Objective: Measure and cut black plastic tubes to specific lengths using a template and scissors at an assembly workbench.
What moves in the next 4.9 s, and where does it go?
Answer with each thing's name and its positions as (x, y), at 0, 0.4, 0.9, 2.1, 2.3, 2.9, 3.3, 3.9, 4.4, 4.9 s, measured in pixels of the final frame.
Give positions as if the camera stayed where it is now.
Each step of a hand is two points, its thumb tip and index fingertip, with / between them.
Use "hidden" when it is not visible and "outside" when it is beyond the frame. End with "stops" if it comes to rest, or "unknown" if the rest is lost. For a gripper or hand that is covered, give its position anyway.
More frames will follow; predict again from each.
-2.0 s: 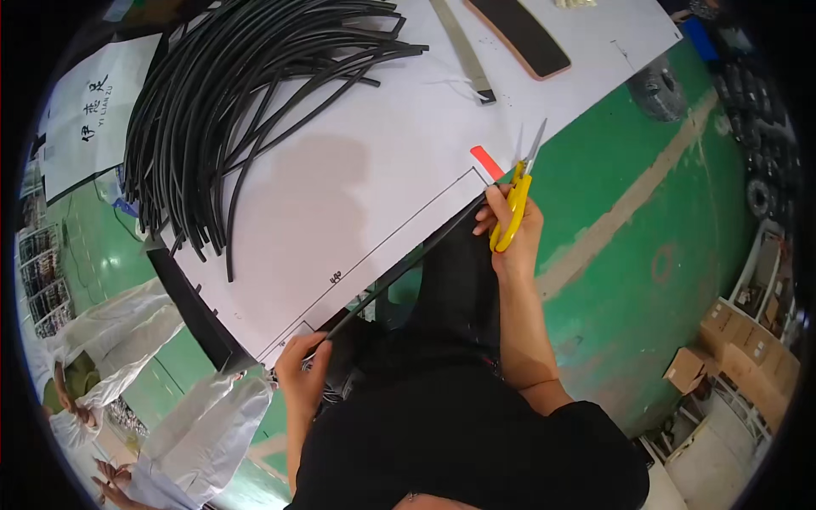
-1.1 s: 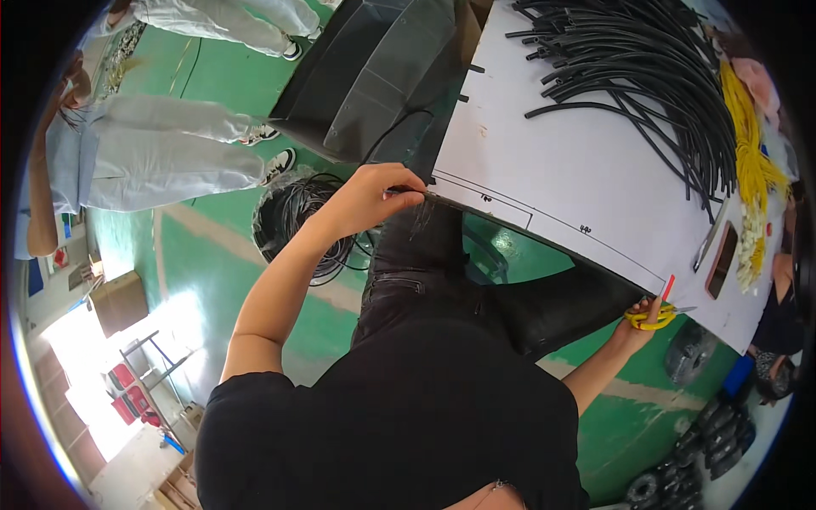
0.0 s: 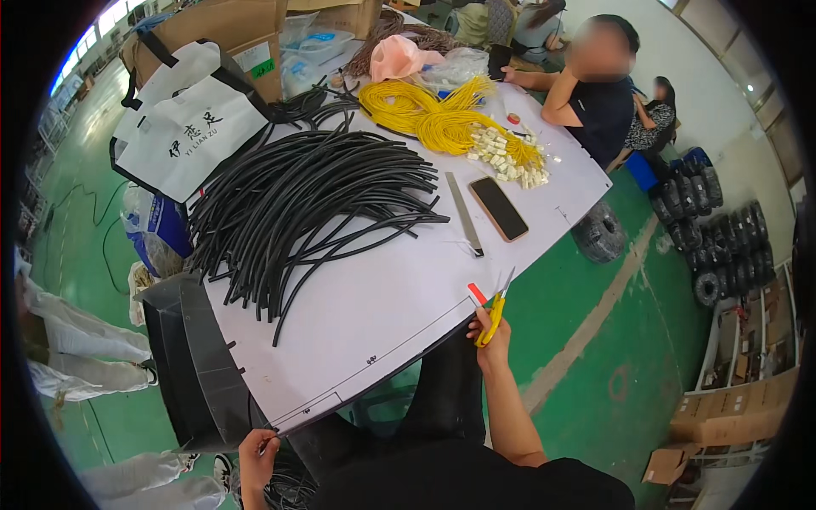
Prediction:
yellow-handled scissors: (495, 311) (518, 251) (377, 275) (304, 304) (317, 335) (465, 311) (507, 314) stops
long black plastic tube: (380, 380) (377, 349) (254, 273) (249, 296) (286, 358) (361, 365) (392, 374) stops
left hand: (273, 443)/(272, 442) (243, 436)/(245, 443) (234, 298)/(240, 300) (248, 307)/(251, 303) (275, 374)/(277, 359) (281, 442)/(278, 434) (275, 442)/(275, 439) (270, 452)/(268, 453) stops
right hand: (481, 311)/(482, 312) (501, 253)/(501, 257) (369, 284)/(366, 292) (298, 327)/(302, 325) (299, 367)/(299, 353) (447, 302)/(445, 303) (492, 309)/(492, 311) (480, 313)/(480, 316) stops

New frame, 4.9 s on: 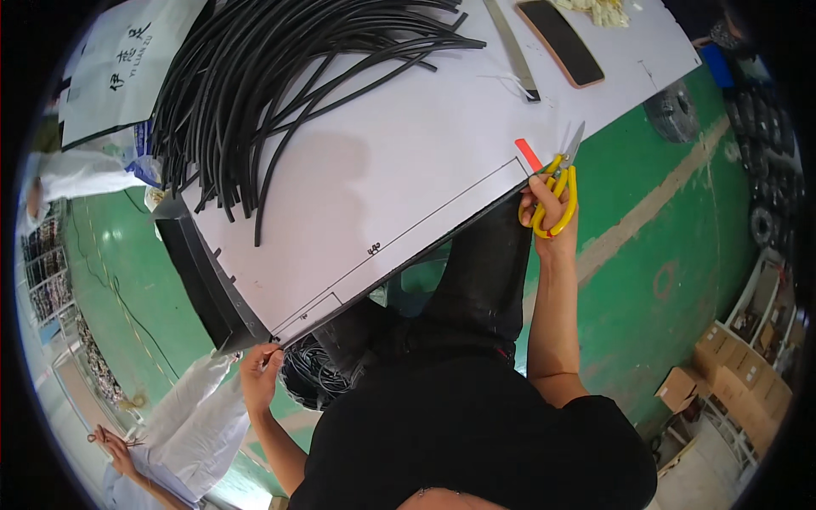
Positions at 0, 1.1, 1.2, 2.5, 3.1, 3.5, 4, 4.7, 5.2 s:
yellow-handled scissors: (561, 185) (566, 174) (566, 172) (246, 192) (254, 173) (337, 203) (560, 189) stops
long black plastic tube: (408, 261) (392, 270) (391, 270) (194, 179) (201, 209) (278, 266) (402, 261) (412, 262) (411, 262)
left hand: (280, 355)/(277, 353) (288, 347)/(287, 345) (288, 345)/(287, 343) (191, 190)/(201, 187) (198, 225)/(207, 211) (263, 312)/(264, 299) (285, 347)/(283, 345) (284, 357)/(276, 359) (279, 360)/(276, 361)
right hand: (533, 181)/(534, 182) (549, 170)/(550, 167) (545, 168)/(545, 166) (233, 216)/(256, 210) (242, 209)/(254, 209) (307, 229)/(314, 216) (534, 178)/(533, 180) stops

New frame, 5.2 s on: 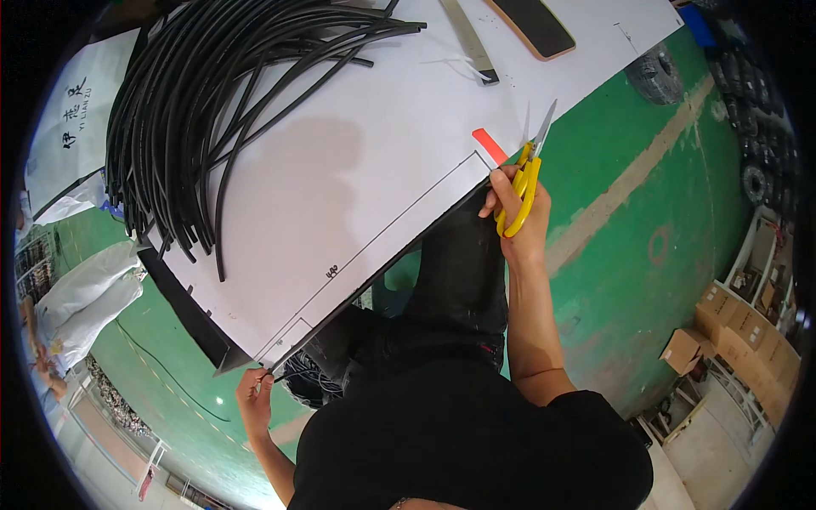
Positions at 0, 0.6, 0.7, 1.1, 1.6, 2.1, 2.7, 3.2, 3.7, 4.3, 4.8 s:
yellow-handled scissors: (527, 175) (542, 167) (536, 165) outside (226, 196) (194, 220) (189, 289) hidden hidden hidden hidden
long black plastic tube: (379, 273) (361, 293) (353, 296) (151, 164) (151, 199) (149, 215) (252, 381) (216, 436) outside outside (238, 478)
left hand: (270, 378)/(267, 379) (274, 371)/(271, 367) (270, 371)/(268, 367) (139, 314)/(145, 309) (149, 217)/(159, 212) (146, 222)/(159, 218) (185, 337)/(180, 310) (258, 446)/(251, 442) outside (163, 506)/(165, 504) (170, 482)/(168, 471)
right hand: (496, 173)/(497, 175) (523, 159)/(529, 157) (517, 156)/(523, 157) outside (221, 220)/(242, 213) (187, 249)/(215, 232) (207, 312)/(204, 299) unknown

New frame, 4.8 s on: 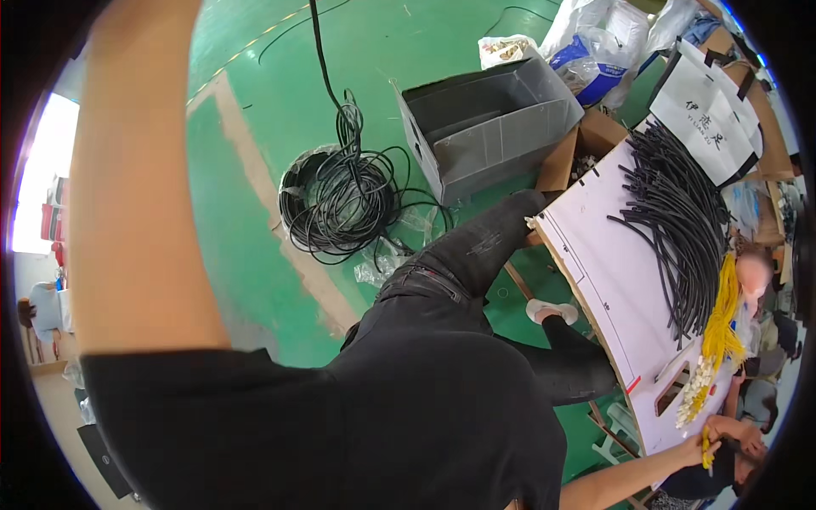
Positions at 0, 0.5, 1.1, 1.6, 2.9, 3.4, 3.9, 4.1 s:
yellow-handled scissors: (708, 448) (684, 446) (610, 384) (606, 403) (608, 408) (603, 407) (612, 411) (611, 412)
long black plastic tube: (325, 70) (445, 380) (602, 359) (601, 372) (583, 341) (570, 322) (565, 307) (563, 307)
right hand: (708, 442)/(712, 440) (692, 431)/(688, 437) (608, 365)/(607, 364) (606, 384)/(605, 383) (614, 392)/(608, 392) (608, 392)/(605, 394) (620, 400)/(612, 401) (619, 401)/(611, 403)

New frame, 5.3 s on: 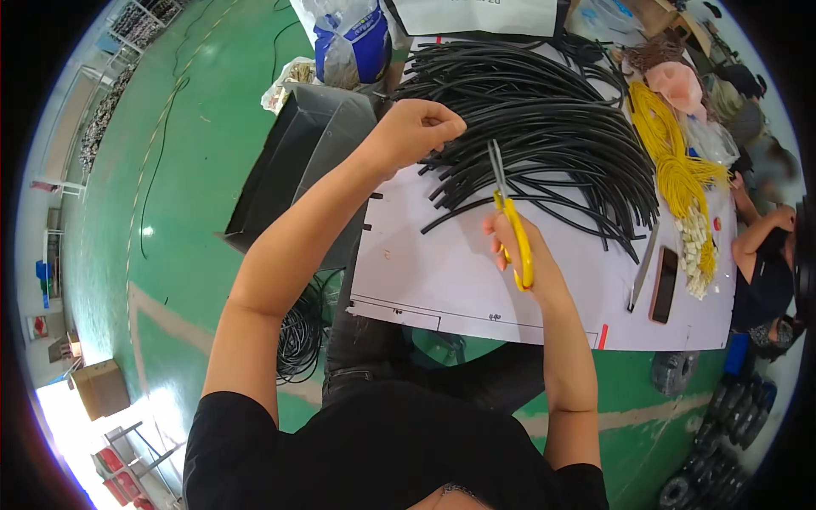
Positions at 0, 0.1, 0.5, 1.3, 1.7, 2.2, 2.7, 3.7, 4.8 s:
yellow-handled scissors: (507, 217) (496, 203) (487, 187) (507, 244) (616, 381) (596, 363) (595, 366) (596, 366) (590, 367)
long black plastic tube: (482, 125) (475, 125) (466, 126) (460, 245) (492, 343) (489, 338) (484, 341) (487, 343) (472, 343)
left hand: (462, 128)/(458, 131) (462, 129)/(458, 131) (461, 129)/(456, 136) (448, 254)/(462, 234) (316, 309)/(318, 303) (313, 308)/(307, 308) (312, 311)/(306, 309) (317, 312)/(310, 308) (308, 317)/(306, 316)
right hand: (497, 219)/(487, 235) (486, 203)/(476, 221) (470, 185)/(468, 205) (460, 251)/(460, 247) (615, 367)/(612, 365) (590, 350)/(584, 351) (588, 352)/(583, 353) stops

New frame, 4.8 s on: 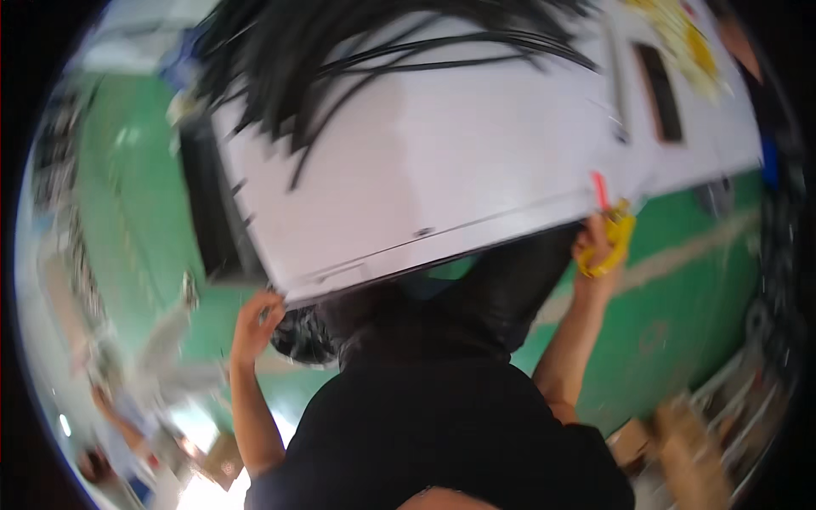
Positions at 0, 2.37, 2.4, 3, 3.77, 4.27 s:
yellow-handled scissors: (612, 235) (318, 76) (324, 80) (619, 233) stops
long black plastic tube: (440, 261) (233, 77) (233, 87) (417, 248) (461, 249) (463, 249)
left hand: (279, 311)/(276, 312) (226, 98)/(240, 89) (222, 111)/(237, 97) (289, 304)/(289, 294) (289, 306)/(288, 304) (291, 306)/(289, 302)
right hand: (593, 215)/(600, 214) (292, 112)/(312, 122) (293, 114)/(308, 121) (596, 206)/(594, 198) (597, 217)/(594, 219) (600, 217)/(597, 219)

